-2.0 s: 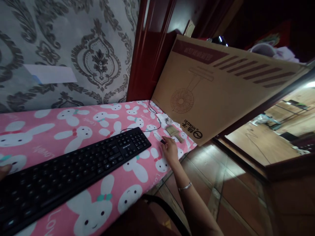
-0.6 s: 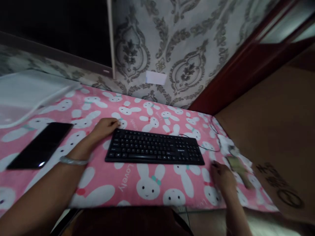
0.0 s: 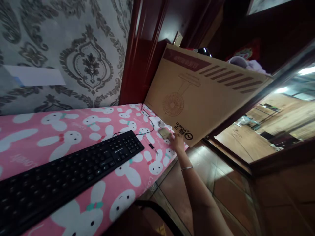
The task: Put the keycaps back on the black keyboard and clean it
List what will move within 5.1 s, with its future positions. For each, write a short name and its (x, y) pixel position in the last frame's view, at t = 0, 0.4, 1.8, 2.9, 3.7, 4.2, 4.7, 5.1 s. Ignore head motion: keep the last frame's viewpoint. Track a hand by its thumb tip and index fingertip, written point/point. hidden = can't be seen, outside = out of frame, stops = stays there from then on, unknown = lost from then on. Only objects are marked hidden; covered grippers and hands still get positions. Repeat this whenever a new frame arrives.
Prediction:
wooden cleaning brush: (166, 134) (163, 134) (42, 201) (11, 195) (134, 140) (120, 140) (120, 152) (110, 175)
right hand: (172, 137)/(172, 135) (164, 141)/(165, 137) (56, 193)/(41, 195) (33, 184)/(17, 184) (139, 140)/(136, 138) (126, 140)/(123, 137) (125, 151)/(122, 151) (116, 176)/(119, 181)

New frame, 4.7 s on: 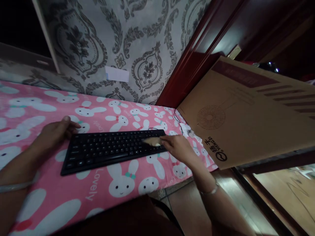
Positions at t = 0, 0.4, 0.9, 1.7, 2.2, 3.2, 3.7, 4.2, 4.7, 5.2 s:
wooden cleaning brush: (156, 142) (144, 156) (124, 137) (112, 162) (96, 142) (84, 173) (125, 141) (168, 133) (100, 158) (176, 137)
left hand: (70, 118)/(79, 128) (70, 119)/(79, 129) (67, 118)/(78, 129) (66, 119)/(77, 130) (55, 116)/(71, 127) (39, 113)/(65, 125) (48, 113)/(68, 125) (54, 114)/(70, 125) (52, 114)/(70, 126) (55, 114)/(71, 125)
right hand: (163, 141)/(159, 140) (152, 157)/(153, 163) (129, 140)/(129, 143) (120, 168)/(120, 173) (99, 147)/(102, 149) (95, 176)/(91, 181) (134, 138)/(125, 138) (173, 133)/(168, 131) (116, 154)/(105, 154) (180, 137)/(175, 135)

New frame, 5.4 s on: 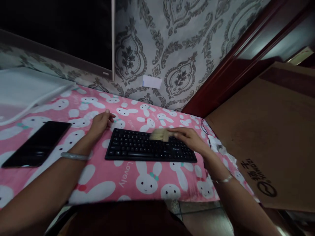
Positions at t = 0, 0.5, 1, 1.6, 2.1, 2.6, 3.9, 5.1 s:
wooden cleaning brush: (163, 135) (141, 131) (203, 140) (205, 158) (212, 158) (174, 141) hidden (106, 129)
left hand: (109, 109)/(115, 118) (107, 109)/(114, 115) (112, 110)/(117, 117) (115, 111)/(119, 119) (118, 115)/(119, 117) (173, 148)/(176, 138) unknown
right hand: (175, 134)/(168, 130) (149, 128)/(143, 127) (208, 138)/(203, 137) (214, 158)/(205, 155) (216, 159)/(208, 155) (174, 145)/(175, 140) (189, 151)/(186, 149) (187, 151)/(184, 149)

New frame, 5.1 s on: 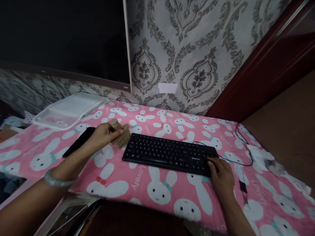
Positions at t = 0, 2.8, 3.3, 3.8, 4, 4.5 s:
wooden cleaning brush: (121, 133) (198, 138) (238, 141) (218, 163) (203, 143) (190, 145)
left hand: (127, 131)/(123, 132) (133, 132)/(134, 130) stops
right hand: (209, 162)/(206, 159) (206, 131)/(210, 135) (244, 143)/(248, 143) (224, 166)/(228, 165) (206, 147)/(207, 145) (195, 148)/(194, 147)

